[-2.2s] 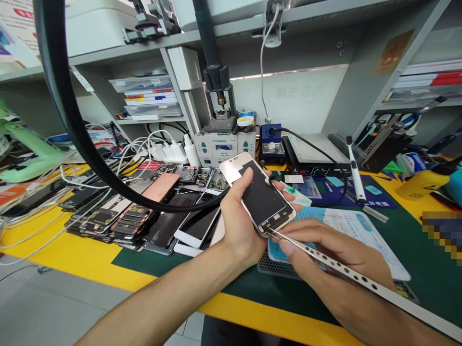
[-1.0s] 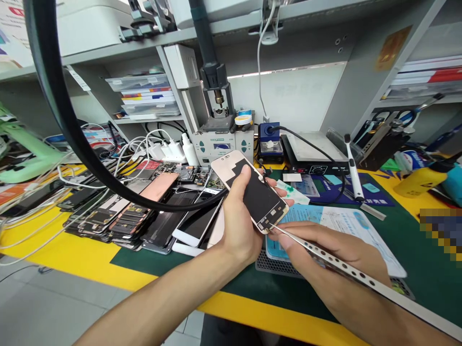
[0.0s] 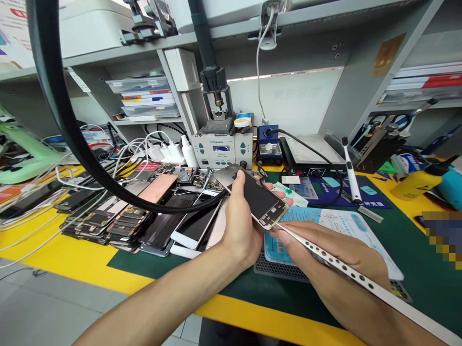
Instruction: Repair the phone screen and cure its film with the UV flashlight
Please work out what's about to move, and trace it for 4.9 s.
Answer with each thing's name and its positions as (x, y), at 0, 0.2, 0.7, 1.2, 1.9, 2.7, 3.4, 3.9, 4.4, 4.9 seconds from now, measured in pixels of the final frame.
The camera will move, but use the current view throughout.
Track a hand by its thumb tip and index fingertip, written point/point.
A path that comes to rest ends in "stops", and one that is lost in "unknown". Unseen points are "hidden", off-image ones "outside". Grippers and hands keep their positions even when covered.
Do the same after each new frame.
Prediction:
phone screen panel with black and silver back: (251, 196) (252, 197) (251, 196) (251, 194) (245, 190) (243, 190) (247, 193) (252, 197) (246, 192) (244, 189)
long perforated metal tweezers: (357, 279) (355, 276) (352, 274) (348, 273) (353, 271) (351, 270) (339, 270) (336, 267) (375, 256) (360, 276)
left hand: (244, 171)/(260, 180) (244, 172)/(261, 182) (244, 170)/(260, 181) (246, 170)/(258, 179) (241, 167)/(252, 173) (243, 167)/(253, 172) (247, 169)/(257, 178) (249, 172)/(260, 183) (244, 167)/(255, 173) (241, 164)/(253, 169)
right hand: (289, 235)/(277, 241) (292, 235)/(277, 239) (288, 236)/(277, 235) (291, 234)/(281, 229) (293, 235)/(280, 235) (288, 235)/(278, 231) (290, 240)/(282, 230) (291, 237)/(284, 226) (316, 215)/(297, 227) (303, 238)/(297, 227)

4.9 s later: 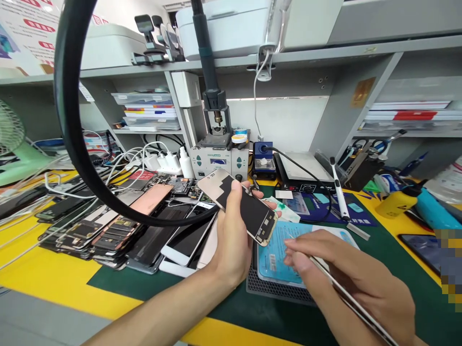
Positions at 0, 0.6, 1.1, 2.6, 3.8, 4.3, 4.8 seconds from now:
phone screen panel with black and silver back: (239, 204) (242, 208) (250, 212) (257, 219) stops
long perforated metal tweezers: (345, 294) (320, 298) (318, 298) (316, 300) hidden hidden (307, 300)
left hand: (238, 180)/(248, 184) (240, 183)/(252, 190) (245, 185)/(260, 192) (248, 188)/(268, 200) stops
right hand: (294, 255)/(289, 244) (296, 271)/(287, 262) (297, 271)/(288, 266) (298, 279)/(289, 277) unknown

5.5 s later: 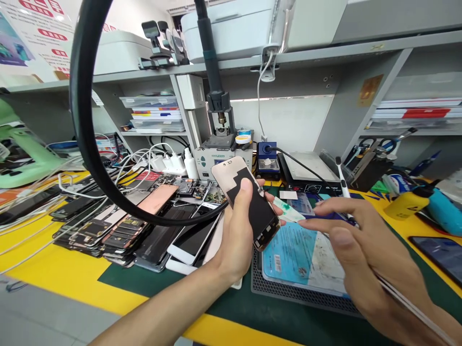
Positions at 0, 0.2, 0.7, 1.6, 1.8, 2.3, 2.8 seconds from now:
phone screen panel with black and silver back: (246, 200) (249, 199) (254, 202) (263, 207) stops
long perforated metal tweezers: (379, 279) (334, 308) (312, 307) (311, 295) (314, 293) (334, 284) (352, 274)
left hand: (245, 180)/(262, 182) (255, 185)/(265, 187) unknown
right hand: (337, 232)/(308, 226) (290, 256)/(284, 256) (283, 258)/(275, 250) (288, 253)/(284, 263) (289, 254)/(284, 264) (293, 252)/(287, 258) (295, 251)/(291, 265)

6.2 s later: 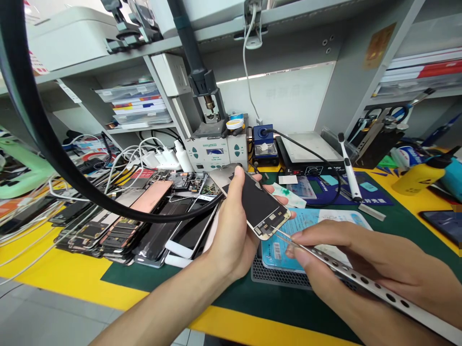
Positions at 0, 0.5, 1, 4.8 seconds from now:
long perforated metal tweezers: (361, 282) hidden hidden (345, 286)

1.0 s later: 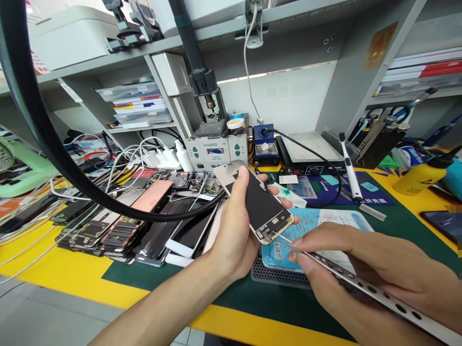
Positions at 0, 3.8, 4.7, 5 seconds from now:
long perforated metal tweezers: hidden (345, 286) (342, 264) (348, 260)
left hand: (245, 169)/(267, 176) (241, 170)/(257, 173) (241, 169)/(259, 185) (262, 177)/(269, 190)

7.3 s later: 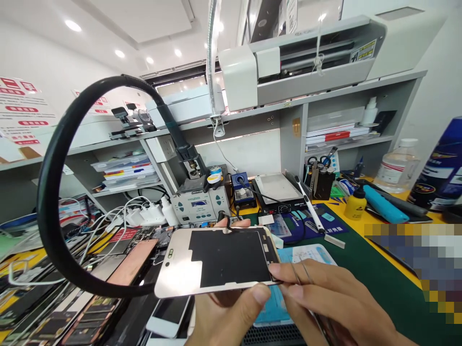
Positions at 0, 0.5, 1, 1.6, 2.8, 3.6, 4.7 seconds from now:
phone screen panel with black and silver back: (218, 259) (217, 271) (225, 260) (230, 245) (231, 248) (240, 241) (242, 234)
long perforated metal tweezers: (315, 312) (361, 276) (361, 280) (355, 306) (350, 303) (346, 296) (344, 290)
left hand: (263, 286)/(243, 240) (259, 288)/(233, 240) (254, 292)/(234, 243) (256, 256)/(264, 274) (260, 265)/(261, 278) (255, 258)/(260, 277) (270, 268)/(270, 302)
right hand: (298, 294)/(295, 293) (291, 242)/(282, 265) (281, 258)/(283, 292) (278, 261)/(278, 285) (276, 265)/(284, 294) (267, 273)/(277, 304) (267, 264)/(284, 305)

